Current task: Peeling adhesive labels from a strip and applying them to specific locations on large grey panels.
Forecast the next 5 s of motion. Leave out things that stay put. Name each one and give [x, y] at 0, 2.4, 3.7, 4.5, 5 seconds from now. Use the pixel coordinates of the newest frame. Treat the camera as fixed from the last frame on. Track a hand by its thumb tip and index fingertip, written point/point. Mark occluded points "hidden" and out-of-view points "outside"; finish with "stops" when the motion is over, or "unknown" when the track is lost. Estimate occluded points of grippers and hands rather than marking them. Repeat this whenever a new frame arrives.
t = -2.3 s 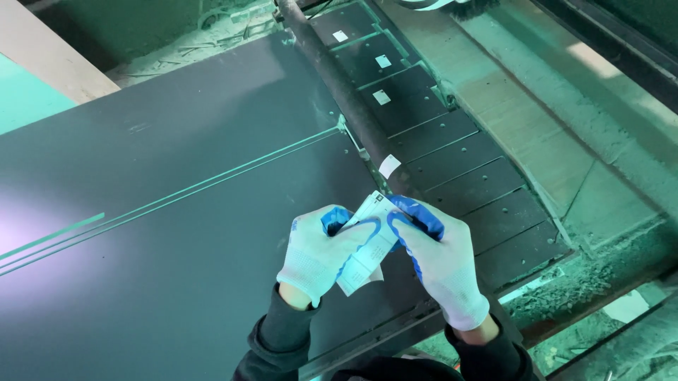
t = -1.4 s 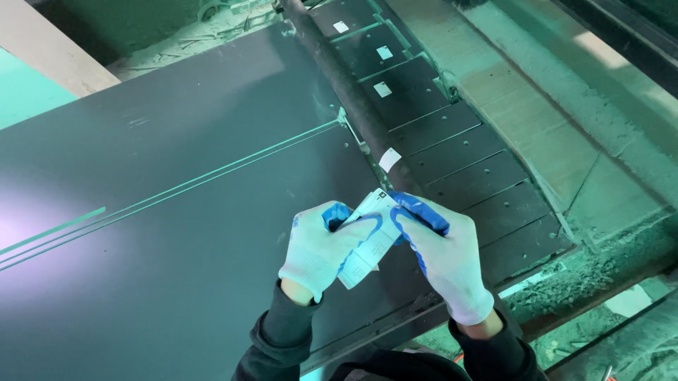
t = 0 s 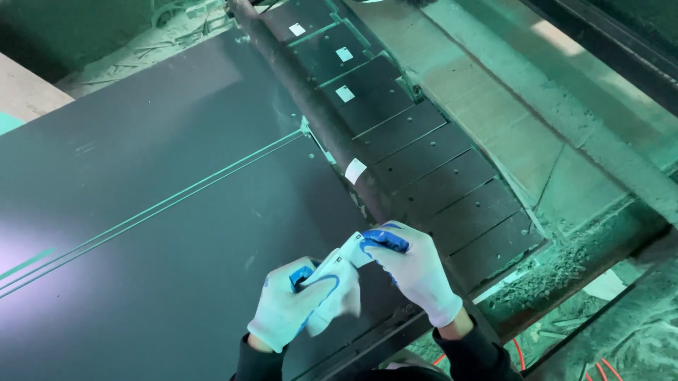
white label backing strip: [333, 288] [282, 329] [292, 318] [298, 320] [329, 265]
small white adhesive label: [355, 250] [385, 147] [411, 169] [408, 168] [406, 167]
left hand: [333, 277]/[320, 288] [267, 332]/[260, 345] [279, 317]/[276, 328] [282, 318]/[263, 335] [318, 269]/[300, 279]
right hand: [368, 244]/[363, 240] [388, 144]/[390, 144] [414, 166]/[415, 166] [411, 174]/[409, 158] [378, 196]/[367, 185]

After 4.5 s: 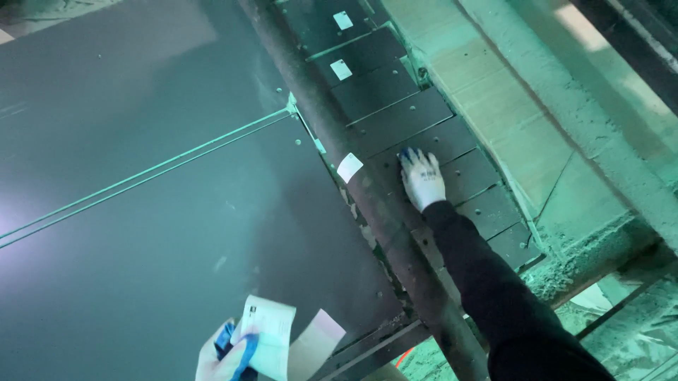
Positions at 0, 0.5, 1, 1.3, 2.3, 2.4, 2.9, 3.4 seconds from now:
white label backing strip: [269, 337] [309, 296] [303, 324] [306, 341] [301, 354] [304, 350] [318, 327] [323, 317]
small white adhesive label: hidden hidden hidden hidden [325, 320] [327, 318] [341, 291] [346, 279]
left hand: [252, 334]/[228, 353] [296, 299]/[274, 312] [305, 349]/[288, 272] [306, 346]/[303, 292] [301, 332]/[300, 330] [304, 330]/[303, 332] [317, 297]/[306, 322] [317, 286]/[304, 316]
right hand: [402, 171]/[401, 153] [373, 215]/[360, 199] [340, 316]/[338, 291] [345, 330]/[346, 305] [346, 341]/[346, 325] [346, 337]/[345, 321] [361, 306]/[356, 295] [365, 292]/[357, 285]

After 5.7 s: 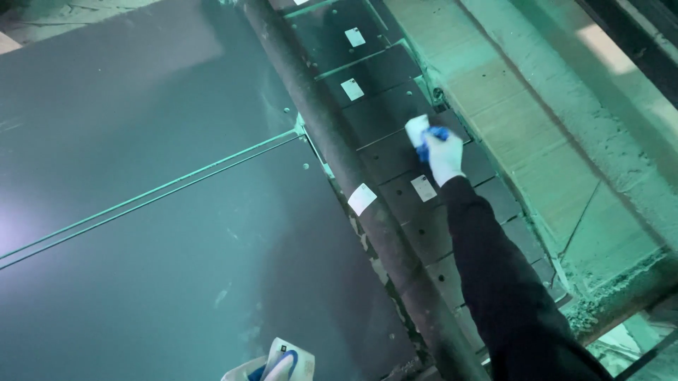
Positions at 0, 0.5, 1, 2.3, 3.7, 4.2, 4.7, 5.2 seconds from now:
white label backing strip: hidden hidden [294, 378] outside outside [343, 373] outside outside
small white adhesive label: [417, 130] [402, 152] [401, 151] [406, 154] stops
small white adhesive label: hidden hidden hidden hidden [510, 267] [563, 259] [504, 275] [495, 286]
right hand: [423, 134]/[424, 134] [404, 151]/[416, 152] [403, 169]/[400, 148] outside/[349, 377] [491, 244]/[483, 237] [523, 246]/[521, 245] [489, 252]/[487, 253] [473, 263]/[480, 257]

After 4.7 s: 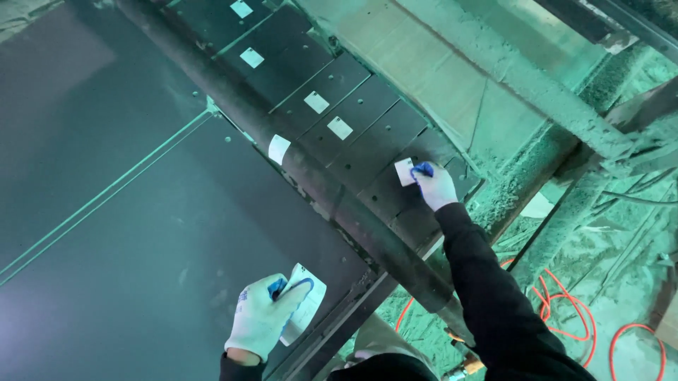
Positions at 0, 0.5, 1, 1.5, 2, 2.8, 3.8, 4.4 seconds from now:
white label backing strip: [303, 304] [303, 311] [298, 313] [295, 315] [319, 291] [307, 276] [312, 286] [301, 296]
small white adhesive label: [405, 171] [400, 182] [401, 182] [396, 182] [403, 187] stops
left hand: [305, 285]/[272, 304] [303, 291]/[275, 313] [300, 292]/[268, 314] [295, 295]/[265, 318] [313, 281]/[279, 303] [312, 269]/[282, 279] [312, 280]/[307, 255] [299, 286]/[296, 270]
right hand: [416, 170]/[415, 172] [406, 184]/[411, 177] [420, 184]/[423, 168] [395, 207]/[397, 181] [393, 203]/[400, 182] [331, 282]/[327, 242] [330, 270]/[324, 257] [319, 272]/[318, 265]

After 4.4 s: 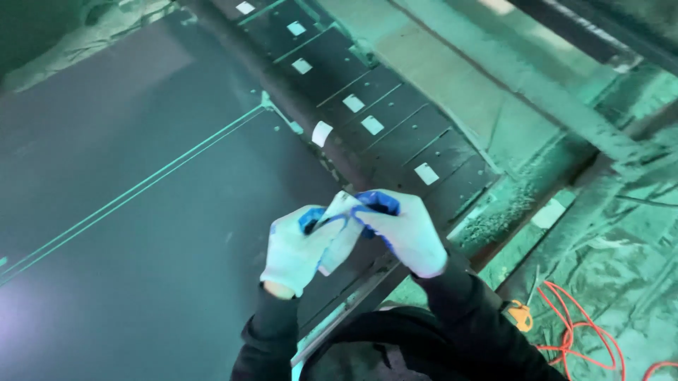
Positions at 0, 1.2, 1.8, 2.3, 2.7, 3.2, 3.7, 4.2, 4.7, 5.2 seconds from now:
white label backing strip: [341, 233] [332, 259] [326, 258] [331, 242] [344, 223] [356, 204] [354, 217] [359, 200] [363, 217] [365, 235]
small white adhesive label: [347, 206] [428, 166] [391, 141] [401, 136] [397, 135] [405, 139] stops
left hand: [340, 225]/[337, 214] [331, 241]/[320, 254] [321, 238]/[296, 251] [327, 224]/[304, 236] [337, 208]/[317, 223] [351, 189]/[335, 212] [349, 200]/[326, 221] [356, 187]/[342, 204] [378, 213]/[347, 226] [366, 219]/[354, 230]
right hand: [358, 211]/[357, 205] [433, 176]/[433, 173] [396, 143]/[383, 144] [414, 138]/[404, 139] [406, 140]/[402, 143] [409, 143]/[410, 143] [414, 152]/[419, 127] [408, 170]/[410, 164] [375, 224]/[369, 210] [395, 163]/[404, 140]

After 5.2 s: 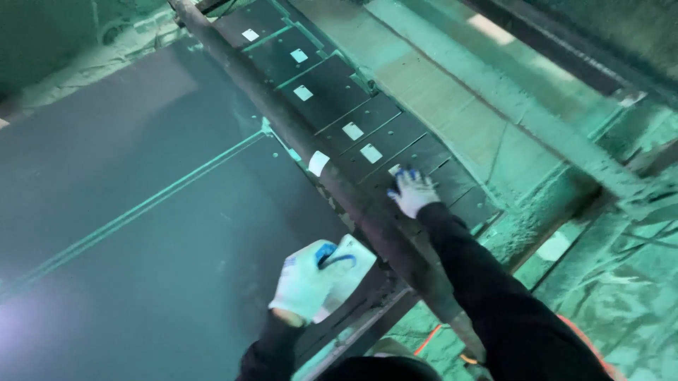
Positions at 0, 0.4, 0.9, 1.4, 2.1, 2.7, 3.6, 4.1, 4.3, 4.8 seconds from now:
white label backing strip: [345, 273] [331, 258] [341, 242] [336, 258] [339, 262] [337, 253] [285, 271] [288, 270] stops
small white adhesive label: hidden hidden hidden [349, 231] [350, 233] [349, 227] [339, 112] [327, 113] [326, 111] [316, 107]
left hand: [347, 257]/[334, 267] [330, 249]/[324, 241] [351, 236]/[334, 240] [345, 244]/[342, 230] [344, 241]/[343, 232] [339, 240]/[334, 244] [276, 257]/[276, 261] [278, 259]/[281, 261] [279, 257]/[283, 260] [284, 248]/[282, 252]
right hand: [384, 191]/[394, 169] [382, 192]/[389, 172] [363, 229]/[351, 208] [357, 249]/[351, 236] [360, 244]/[354, 240] [360, 236]/[358, 225] [343, 114]/[344, 116] [333, 109]/[337, 105] [335, 112]/[328, 88] [319, 112]/[328, 111]

